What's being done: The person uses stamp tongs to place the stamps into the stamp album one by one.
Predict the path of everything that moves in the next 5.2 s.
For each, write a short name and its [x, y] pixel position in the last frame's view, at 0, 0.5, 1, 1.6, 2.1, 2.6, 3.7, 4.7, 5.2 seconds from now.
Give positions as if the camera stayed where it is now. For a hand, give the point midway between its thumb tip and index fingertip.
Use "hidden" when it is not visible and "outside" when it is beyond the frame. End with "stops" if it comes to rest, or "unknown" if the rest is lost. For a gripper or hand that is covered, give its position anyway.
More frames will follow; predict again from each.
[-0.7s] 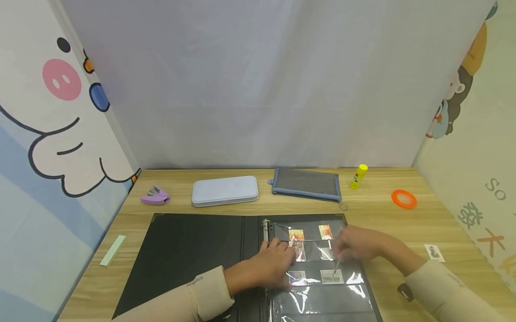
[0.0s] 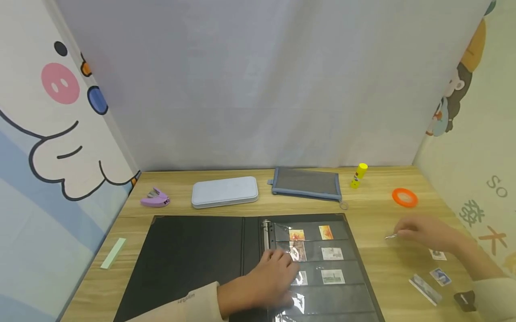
metal stamp tongs: [392, 236] [445, 242] [448, 253] [431, 243] [378, 238] [328, 257] [304, 284] [384, 251] [433, 273]
white stamp with dark gray picture: [438, 254] [438, 254] [432, 250] [418, 240] [366, 239] [319, 268] [303, 303] stops
left hand: [290, 280] [290, 291] stops
right hand: [385, 229] [431, 234] [439, 244] [422, 238] [373, 232] [325, 250] [304, 274] [377, 244] [424, 262]

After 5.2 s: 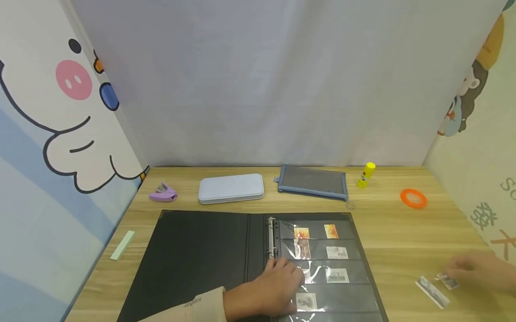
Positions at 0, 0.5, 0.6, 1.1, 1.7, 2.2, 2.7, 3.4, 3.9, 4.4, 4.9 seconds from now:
metal stamp tongs: [442, 277] [442, 286] [440, 284] [385, 254] [340, 264] [343, 287] [343, 288] [403, 252] [453, 266] [461, 275] [436, 262]
long gray landscape stamp: [432, 292] [431, 292] [431, 289] [378, 263] [335, 275] [342, 300] stops
small blue stamp: [449, 281] [449, 281] [449, 281] [449, 281] [449, 281] [449, 281] [449, 281] [449, 281] [449, 281] [449, 279] [424, 267]
left hand: [292, 289] [291, 289] [291, 289] [292, 287] [293, 289] [292, 289] [292, 289] [300, 306] [301, 317] stops
right hand: [433, 265] [432, 271] [430, 270] [381, 246] [337, 255] [339, 274] [340, 275] [396, 245] [443, 255] [450, 264] [427, 254]

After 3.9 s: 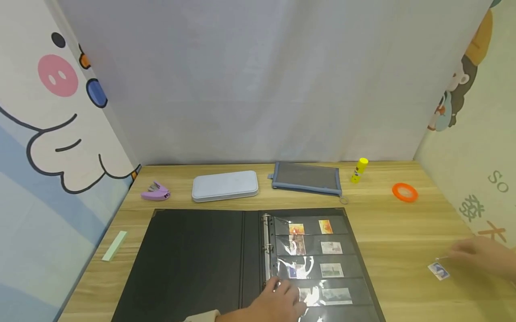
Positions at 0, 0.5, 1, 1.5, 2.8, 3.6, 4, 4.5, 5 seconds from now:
metal stamp tongs: [443, 258] [450, 266] [426, 254] [361, 256] [326, 307] [326, 302] [327, 309] [329, 297] [357, 237]
small blue stamp: [439, 270] [439, 271] [416, 259] [356, 266] [326, 319] [325, 315] [327, 320] stops
right hand: [432, 247] [439, 256] [418, 246] [358, 249] [322, 295] [324, 289] [325, 297] [329, 283] [352, 234]

